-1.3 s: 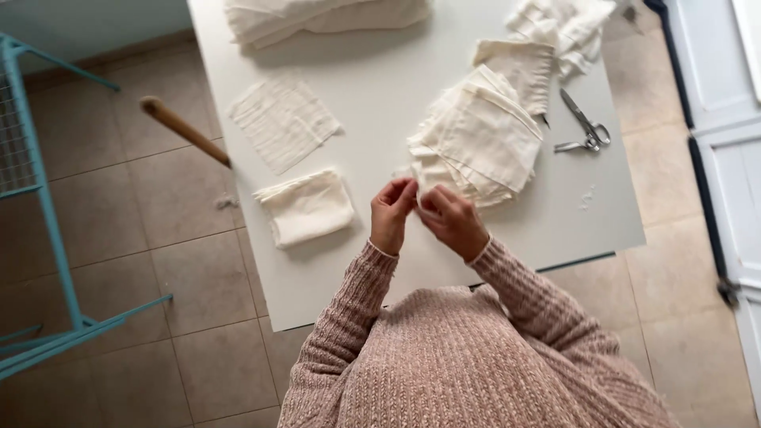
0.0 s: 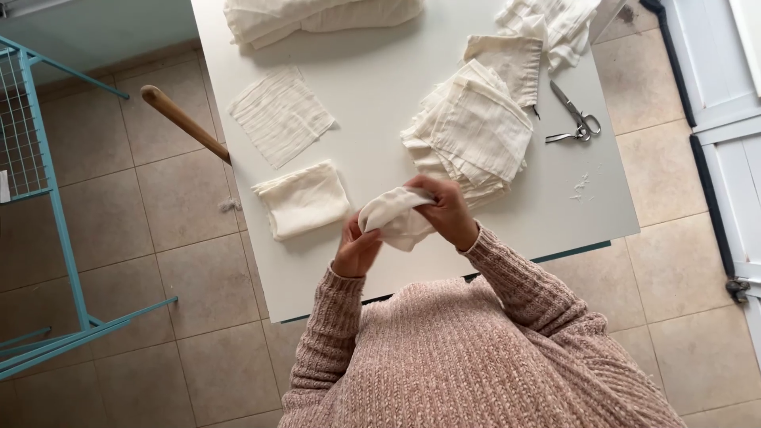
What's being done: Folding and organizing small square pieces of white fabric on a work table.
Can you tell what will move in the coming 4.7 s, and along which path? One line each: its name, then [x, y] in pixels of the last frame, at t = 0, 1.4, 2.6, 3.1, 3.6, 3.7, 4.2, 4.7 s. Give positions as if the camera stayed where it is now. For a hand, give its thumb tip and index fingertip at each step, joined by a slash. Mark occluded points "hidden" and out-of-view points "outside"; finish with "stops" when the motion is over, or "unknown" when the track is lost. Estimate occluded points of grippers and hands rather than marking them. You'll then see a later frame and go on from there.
small white fabric pouch: [396, 216] [392, 230] [387, 264] [385, 280] [388, 274] [381, 273] [364, 266] [361, 260]
left hand: [378, 232]/[381, 210] [394, 261]/[386, 241] [379, 293]/[376, 293] [350, 324]/[340, 314] [350, 276]/[351, 275] [368, 282]/[370, 281] [337, 282]/[329, 280] [337, 280]/[340, 276]
right hand: [405, 199]/[401, 187] [391, 213]/[390, 198] [421, 244]/[417, 242] [421, 254]/[431, 247] [433, 288]/[427, 278] [401, 279]/[373, 245] [402, 250]/[405, 256] [377, 257]/[386, 243]

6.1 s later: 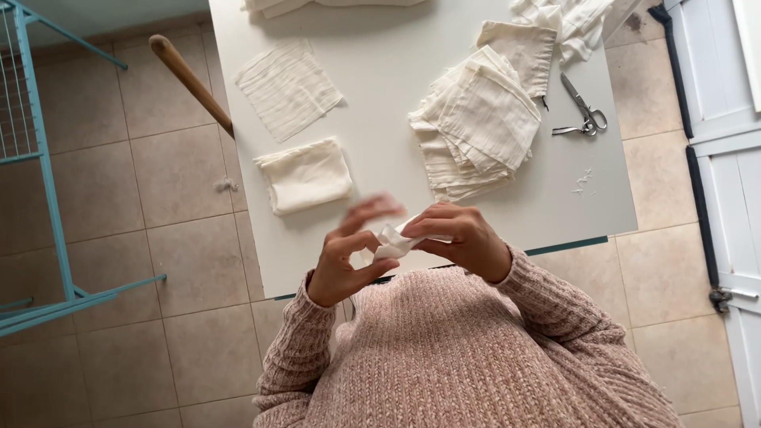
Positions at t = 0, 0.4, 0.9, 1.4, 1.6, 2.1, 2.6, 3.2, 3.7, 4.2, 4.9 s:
small white fabric pouch: [392, 244] [400, 233] [383, 232] [400, 213] [393, 206] [386, 218] [385, 201] [390, 225] [318, 174] [306, 162] [302, 170]
left hand: [405, 259]/[385, 257] [375, 231]/[359, 239] [391, 229]/[377, 222] [370, 236]/[363, 232] [349, 221]/[354, 219] [334, 206]/[346, 216] [408, 207]/[411, 201] [368, 214]/[345, 205] [291, 171]/[274, 171] [322, 149]/[318, 128] [328, 161]/[329, 139]
right hand: [411, 243]/[409, 237] [433, 221]/[437, 218] [378, 242]/[388, 219] [428, 185]/[446, 200] [428, 185]/[443, 197] [422, 177]/[431, 186] [450, 190]/[450, 178] [404, 207]/[403, 179] [340, 152]/[346, 145] [443, 114]/[440, 110] [350, 192]/[355, 200]

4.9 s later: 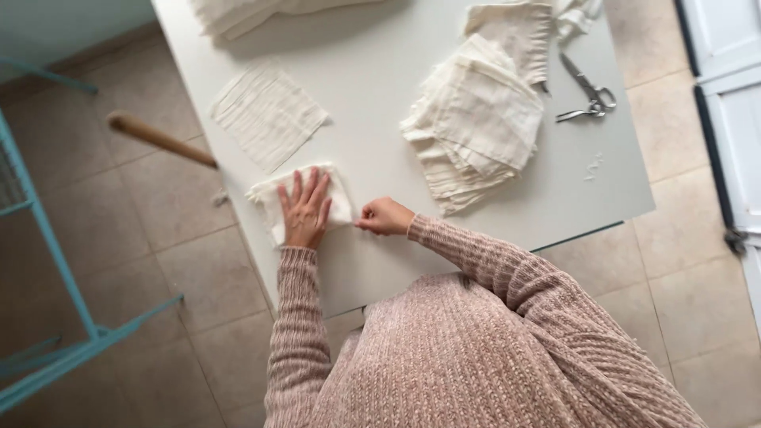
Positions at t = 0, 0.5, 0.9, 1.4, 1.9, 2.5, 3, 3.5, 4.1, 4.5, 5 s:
small white fabric pouch: [487, 115] [481, 115] [473, 155] [437, 237] [418, 229] [409, 235] [422, 252] [385, 245] [408, 254] [403, 257] [386, 276]
left hand: [331, 197]/[328, 174] [360, 202]/[330, 164] [412, 168]/[422, 152] [452, 236]/[434, 196] [433, 252]/[427, 255] [401, 250]/[398, 235] [405, 268]/[407, 258] [359, 236]/[349, 226] [386, 270]/[397, 247] [380, 271]/[389, 246] [325, 269]/[328, 252]
right hand: [358, 224]/[365, 229] [497, 77]/[504, 72] [468, 184]/[454, 182] [427, 295]/[426, 295] [419, 229]/[424, 222] [418, 250]/[403, 243] [428, 224]/[424, 230] [378, 277]/[389, 230] [408, 265]/[411, 247] [408, 257]/[397, 240] [362, 283]/[364, 279]

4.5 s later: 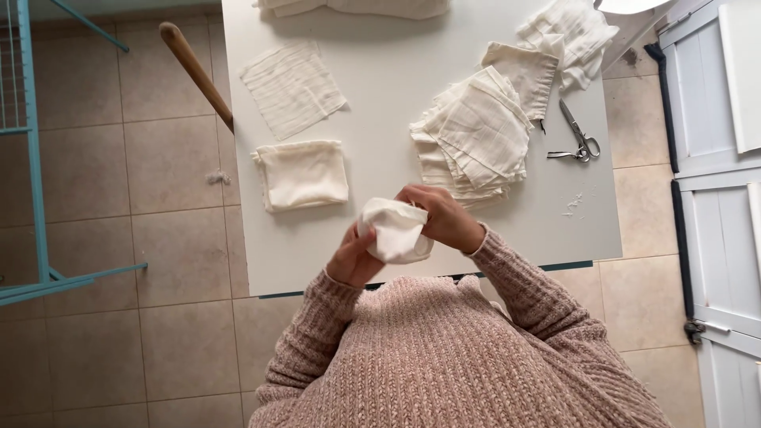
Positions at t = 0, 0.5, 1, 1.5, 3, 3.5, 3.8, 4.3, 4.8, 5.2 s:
small white fabric pouch: [395, 229] [378, 233] [382, 234] [379, 225] [378, 244] [375, 234] [368, 224] [403, 246] [398, 235] [412, 222]
left hand: [373, 227]/[387, 208] [323, 211]/[332, 194] [325, 214]/[332, 197] [320, 219]/[326, 202] [341, 287]/[308, 288] [323, 256]/[310, 263] [327, 233]/[316, 218] [379, 234]/[385, 227] [357, 244]/[361, 239] [411, 224]/[410, 220]
right hand: [401, 223]/[395, 203] [361, 209]/[364, 205] [421, 254]/[354, 201] [421, 216]/[375, 219] [422, 220]/[429, 217] [428, 221]/[438, 220] [413, 218]/[429, 197] [425, 231]/[428, 226] [437, 222]/[443, 219] [415, 223]/[422, 211]

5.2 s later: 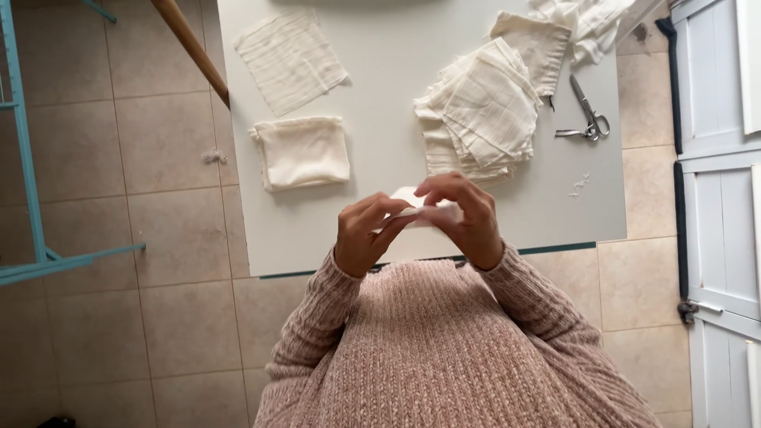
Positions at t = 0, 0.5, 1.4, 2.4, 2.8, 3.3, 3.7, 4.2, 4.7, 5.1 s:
small white fabric pouch: [410, 209] [404, 224] [400, 215] [313, 167] [310, 153] [307, 155] [311, 142] [299, 153] [309, 155] [293, 156]
left hand: [409, 211]/[408, 206] [346, 212]/[352, 213] [392, 215]/[386, 188] [262, 148]/[263, 150] [266, 133]/[253, 123] [262, 131]/[243, 111] [296, 140]/[292, 116] [256, 125]/[252, 120] [342, 149]/[331, 117] [353, 142]/[339, 105]
right hand: [413, 210]/[420, 197] [441, 186]/[440, 188] [407, 207]/[407, 181] [343, 128]/[347, 138] [326, 120]/[336, 118] [327, 125]/[339, 108] [324, 141]/[325, 140] [311, 112]/[319, 100] [370, 141]/[363, 128] [465, 113]/[471, 108]

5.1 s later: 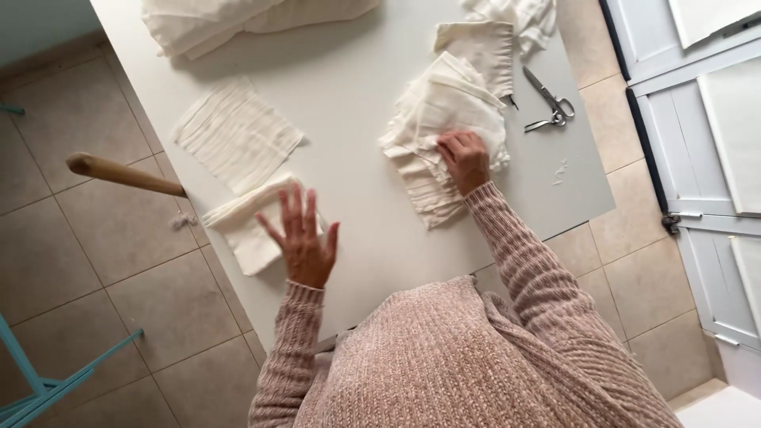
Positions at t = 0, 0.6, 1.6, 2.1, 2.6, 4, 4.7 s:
small white fabric pouch: [458, 121] [464, 201] [422, 249] [390, 258] [394, 275] [416, 271] [415, 288]
left hand: [340, 218]/[316, 187] [422, 209]/[425, 199] [392, 251]/[385, 238] [371, 246]/[376, 247] [376, 257]/[379, 250] [394, 277]/[403, 247] [362, 290]/[371, 278]
right hand: [436, 145]/[440, 140] [501, 166]/[505, 156] [444, 212]/[441, 206] [396, 248]/[402, 229] [402, 258]/[403, 248] [435, 279]/[424, 270] [466, 268]/[438, 272]

